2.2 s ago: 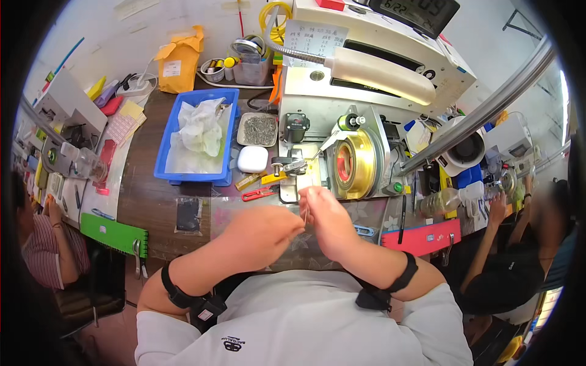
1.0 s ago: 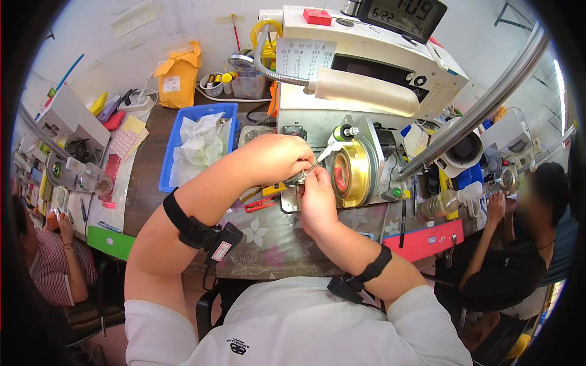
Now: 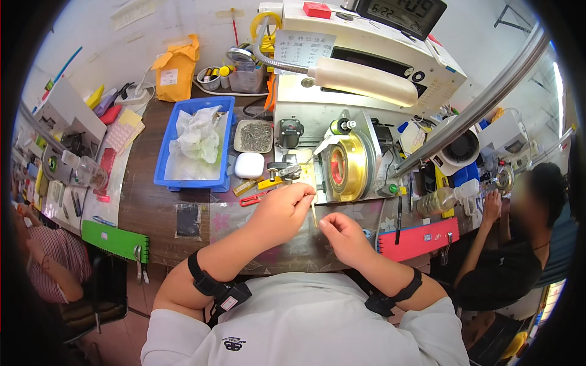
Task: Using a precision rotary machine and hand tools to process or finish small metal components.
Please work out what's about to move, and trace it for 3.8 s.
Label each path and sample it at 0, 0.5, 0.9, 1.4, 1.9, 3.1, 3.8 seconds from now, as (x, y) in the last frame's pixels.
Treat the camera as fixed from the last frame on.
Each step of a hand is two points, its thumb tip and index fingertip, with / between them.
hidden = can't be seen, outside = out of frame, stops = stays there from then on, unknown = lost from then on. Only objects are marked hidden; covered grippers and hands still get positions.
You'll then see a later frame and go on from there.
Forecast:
thin wooden stick: (315, 214) (314, 196) (319, 212) (317, 214) (315, 207) stops
left hand: (311, 198)/(311, 194) (299, 200)/(298, 195) (298, 199)/(297, 196) unknown
right hand: (320, 222)/(321, 228) (315, 203)/(313, 219) (320, 232)/(329, 244) (318, 232)/(327, 244) (319, 210)/(314, 226) (411, 216)/(407, 216) (407, 215)/(404, 216)

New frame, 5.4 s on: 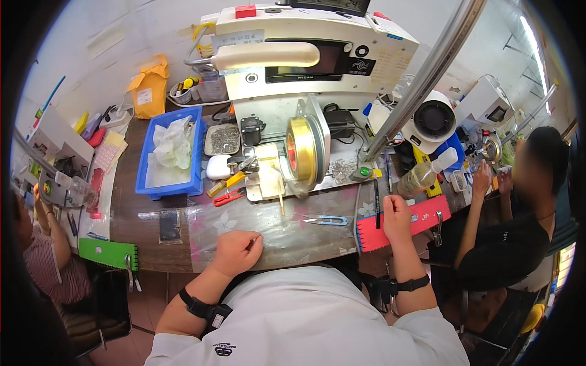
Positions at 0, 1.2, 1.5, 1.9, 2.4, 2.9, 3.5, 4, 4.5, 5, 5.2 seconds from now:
blue thread snips: (328, 221) (328, 221) (328, 221) (328, 221) (328, 221) (317, 222) (319, 223) (290, 235) (279, 225) (265, 190) (264, 190)
left hand: (260, 239)/(259, 241) (260, 239)/(259, 239) (261, 237)/(260, 239) (261, 239)/(259, 240) (235, 213)/(232, 215) (236, 172)/(239, 157) (235, 176)/(238, 174) (258, 154)/(260, 152) (257, 148)/(258, 144) (253, 151)/(254, 149) (254, 154)/(254, 151)
right hand: (386, 199)/(385, 200) (385, 198)/(385, 200) (385, 198)/(385, 201) (385, 198)/(385, 200) (390, 200)/(392, 202) (324, 229)/(327, 217) (324, 227)/(328, 219) (301, 241)/(295, 241) (289, 225)/(277, 232) (283, 177)/(264, 190) (281, 178)/(263, 190)

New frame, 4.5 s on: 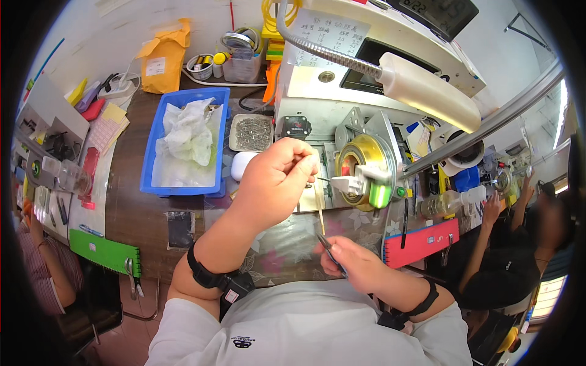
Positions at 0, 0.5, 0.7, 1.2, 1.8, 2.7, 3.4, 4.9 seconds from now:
blue thread snips: (332, 255) (325, 220) (323, 219) (326, 225) (342, 238) (357, 235) stops
small white glue bottle: (474, 196) (474, 196) (474, 196) (474, 196) (474, 196) (474, 196) (474, 196) (471, 212)
small metal hook: hidden hidden hidden hidden hidden (309, 172) (309, 170) (344, 213)
left hand: (312, 162)/(314, 158) (310, 167)/(310, 164) (310, 170)/(311, 167) (317, 183)/(316, 177) (288, 196)/(285, 187) (268, 197)/(266, 190) (304, 179)/(302, 169) (336, 222)/(337, 219)
right hand: (332, 247)/(313, 251) (331, 195)/(309, 208) (329, 195)/(308, 207) (327, 199)/(310, 213) (338, 246)/(342, 226) (313, 173)/(307, 171) (310, 171)/(308, 172) (465, 213)/(465, 194)

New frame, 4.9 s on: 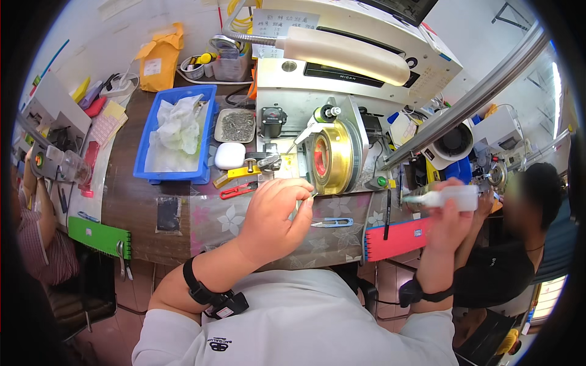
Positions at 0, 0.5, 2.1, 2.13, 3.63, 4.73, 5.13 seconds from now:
small white glue bottle: (452, 198) (391, 216) (474, 200) (486, 198) (461, 186) stops
black utility knife: (387, 215) (387, 215) (387, 215) (387, 215) (415, 233) (373, 208) (375, 209)
small metal hook: (314, 194) (315, 200) (300, 199) (301, 199) hidden (315, 196) (316, 197)
right hand: (448, 200)/(448, 181) (378, 223)/(379, 197) (470, 195)/(469, 190) (479, 193)/(479, 188) (413, 230)/(408, 229) (347, 211)/(352, 199) (347, 209)/(352, 200)

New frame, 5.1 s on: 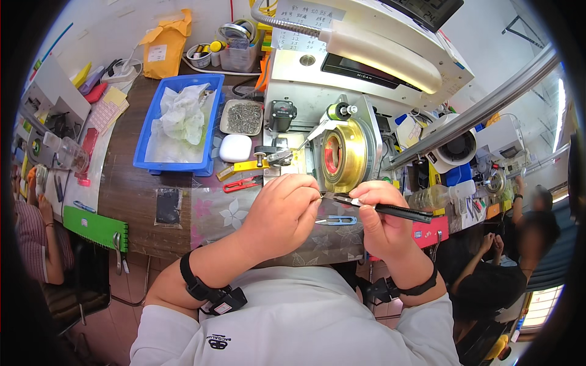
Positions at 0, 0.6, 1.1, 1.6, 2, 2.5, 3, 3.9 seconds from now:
black utility knife: (385, 210) (375, 201) (416, 256) (401, 216) stops
tiny metal swivel: hidden hidden hidden hidden hidden (367, 176) (372, 199) (347, 238)
left hand: (317, 205)/(316, 199) (315, 205)/(317, 198) (316, 205)/(317, 197) (314, 205)/(315, 200) (314, 206)/(316, 200) (321, 167)/(328, 159) (300, 166)/(308, 159) (338, 242)/(338, 236)
right hand: (356, 208)/(361, 199) (341, 204)/(348, 193) (384, 247)/(394, 239) (396, 219)/(394, 206) (379, 171)/(380, 159) (368, 180)/(367, 178) (375, 202)/(375, 200) (349, 242)/(353, 240)

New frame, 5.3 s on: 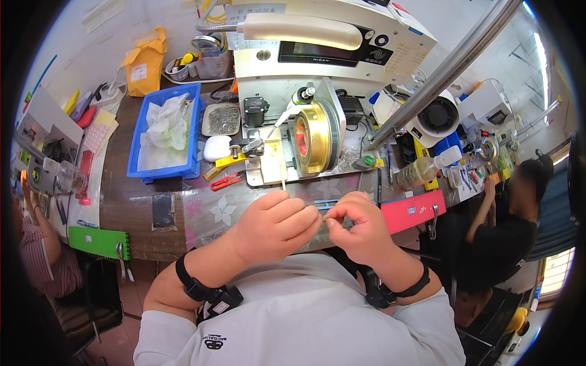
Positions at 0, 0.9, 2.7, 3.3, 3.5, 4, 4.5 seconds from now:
left hand: (304, 227)/(317, 218) (311, 219)/(317, 215) (335, 265)/(346, 258) (327, 264)/(337, 262) (325, 264)/(335, 261) (321, 231)/(334, 226) (329, 223)/(336, 217)
right hand: (329, 224)/(331, 219) (331, 220)/(331, 216) (503, 136)/(501, 135) unknown

